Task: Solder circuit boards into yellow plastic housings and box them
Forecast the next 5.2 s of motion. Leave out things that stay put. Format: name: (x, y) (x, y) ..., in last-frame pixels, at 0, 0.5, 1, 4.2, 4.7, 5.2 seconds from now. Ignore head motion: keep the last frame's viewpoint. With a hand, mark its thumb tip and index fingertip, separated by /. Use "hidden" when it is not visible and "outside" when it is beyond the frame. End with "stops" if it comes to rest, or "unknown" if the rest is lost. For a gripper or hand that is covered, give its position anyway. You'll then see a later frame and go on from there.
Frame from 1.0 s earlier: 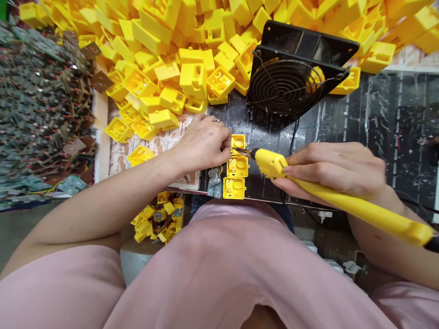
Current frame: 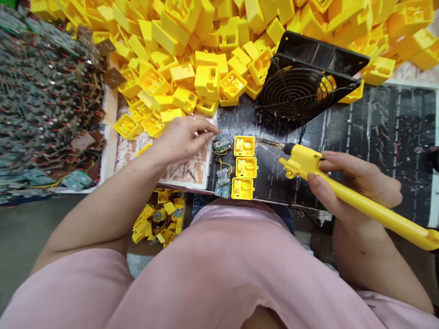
yellow soldering iron: (321, 177) (324, 175) (305, 180) hidden hidden (409, 193)
yellow plastic housing: (143, 151) (143, 151) (143, 151) (143, 151) (143, 151) (200, 156)
yellow plastic housing: (128, 127) (128, 127) (128, 127) (128, 127) (128, 127) (187, 141)
left hand: (211, 133)/(218, 134) (231, 139)/(232, 140) (230, 141)/(231, 142) (202, 214)/(199, 208) (147, 159)/(152, 148) (195, 140)/(185, 130)

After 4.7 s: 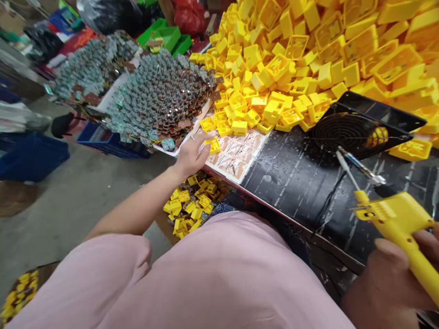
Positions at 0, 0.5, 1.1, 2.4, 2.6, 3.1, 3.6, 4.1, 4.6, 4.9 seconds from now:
yellow soldering iron: hidden outside (435, 242) (325, 198) (313, 193) (336, 167) (307, 143) (324, 189) (319, 191) (319, 193)
yellow plastic housing: (213, 145) (244, 160) (277, 177) (292, 196) (282, 194) (279, 197) stops
yellow plastic housing: (208, 124) (238, 146) (271, 161) (286, 172) (284, 175) stops
yellow plastic housing: hidden (254, 140) (296, 154) (296, 154) (296, 154) (296, 154) (288, 157) (281, 159) stops
yellow plastic housing: hidden hidden (296, 134) (296, 134) (298, 137) (281, 140) (269, 148) (286, 144) stops
left hand: (210, 147)/(213, 143) (245, 147)/(241, 138) (262, 164)/(270, 151) (280, 173)/(283, 164) (290, 140)/(298, 137) (270, 138)/(275, 135) (265, 143)/(262, 135) (283, 139)/(281, 139) (245, 129)/(251, 116) (214, 107)/(223, 74)

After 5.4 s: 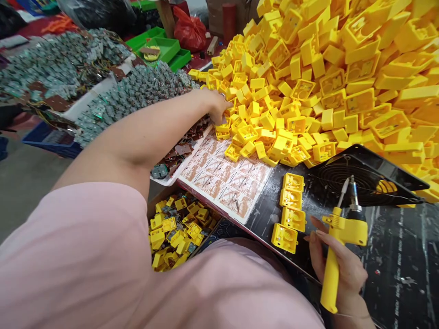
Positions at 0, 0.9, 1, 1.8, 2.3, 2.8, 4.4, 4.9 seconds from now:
yellow soldering iron: (338, 241) (334, 241) (334, 241) (334, 242) (336, 241) (332, 245) (341, 257) (431, 317)
bunch of wired circuit boards: hidden (209, 93) (206, 91) (224, 159) stops
green circuit board with wires: hidden hidden hidden hidden (200, 66) (270, 186) (242, 202) (251, 215)
left hand: (221, 129)/(228, 110) (208, 97)/(210, 90) (206, 92)/(206, 86) (224, 112)/(228, 99) (221, 69)/(208, 69) (276, 178)/(277, 165) (251, 203)/(254, 204) (262, 213)/(261, 216)

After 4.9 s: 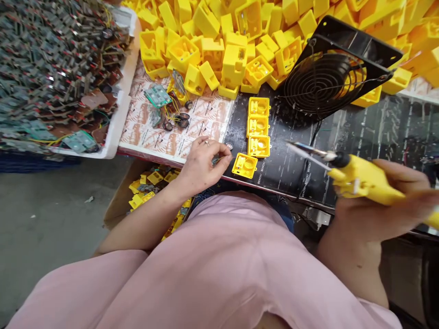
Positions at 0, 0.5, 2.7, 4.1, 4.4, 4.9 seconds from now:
yellow soldering iron: (377, 187) hidden hidden (333, 193) (291, 172) (259, 157)
left hand: (226, 155)/(227, 159) (233, 156)/(233, 161) (234, 154)/(231, 160) (229, 150)/(229, 153) (232, 150)/(234, 152) (231, 157)/(230, 162)

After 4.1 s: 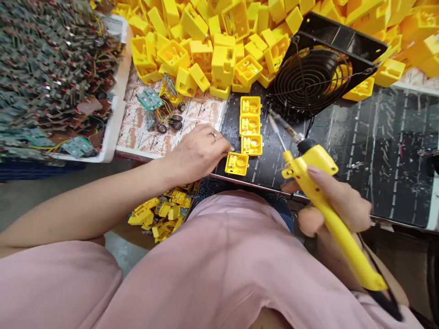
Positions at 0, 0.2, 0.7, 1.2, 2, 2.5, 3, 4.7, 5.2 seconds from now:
yellow soldering iron: (319, 189) (281, 170) (251, 155) (317, 219) (320, 211) (299, 169) (284, 157) (274, 138) (383, 164)
left hand: (222, 149)/(223, 152) (225, 149)/(228, 152) (224, 156)/(224, 162) (222, 162)/(220, 165) (222, 162)/(220, 164) (225, 151)/(228, 148) (129, 8)/outside (220, 134)/(220, 135) (235, 138)/(237, 139)
right hand: (292, 207)/(295, 168) (253, 176)/(255, 169) (229, 170)/(232, 156) (299, 221)/(305, 202) (297, 211)/(298, 211) (280, 175)/(270, 160) (271, 157)/(259, 155) (251, 156)/(252, 140) (385, 182)/(402, 136)

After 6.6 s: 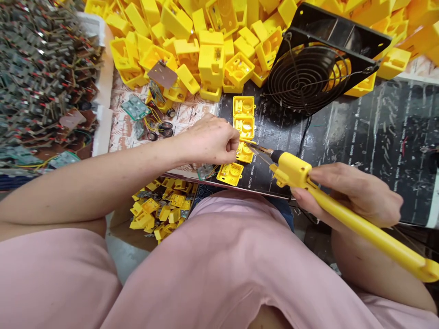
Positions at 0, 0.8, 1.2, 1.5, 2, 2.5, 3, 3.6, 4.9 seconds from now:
yellow soldering iron: (319, 192) (317, 189) (322, 177) (303, 176) (298, 178) (289, 154) (276, 155) (260, 145) hidden
yellow plastic housing: (245, 151) (245, 151) (245, 151) (245, 151) (245, 151) (245, 151) (237, 156) stops
green circuit board with wires: hidden hidden (217, 141) (209, 165) hidden hidden hidden hidden hidden
left hand: (229, 152)/(227, 155) (216, 147)/(210, 138) (212, 132)/(222, 133) (207, 150)/(217, 154) (214, 167)/(215, 165) (218, 159)/(218, 165) (224, 151)/(224, 154) (229, 150)/(231, 154) (224, 143)/(222, 148)
right hand: (288, 186)/(299, 176) (297, 181)/(318, 163) (297, 194)/(318, 157) (280, 190)/(303, 152) (278, 178)/(287, 158) (263, 160)/(257, 151) (248, 162)/(246, 156) (238, 154)/(235, 145) unknown

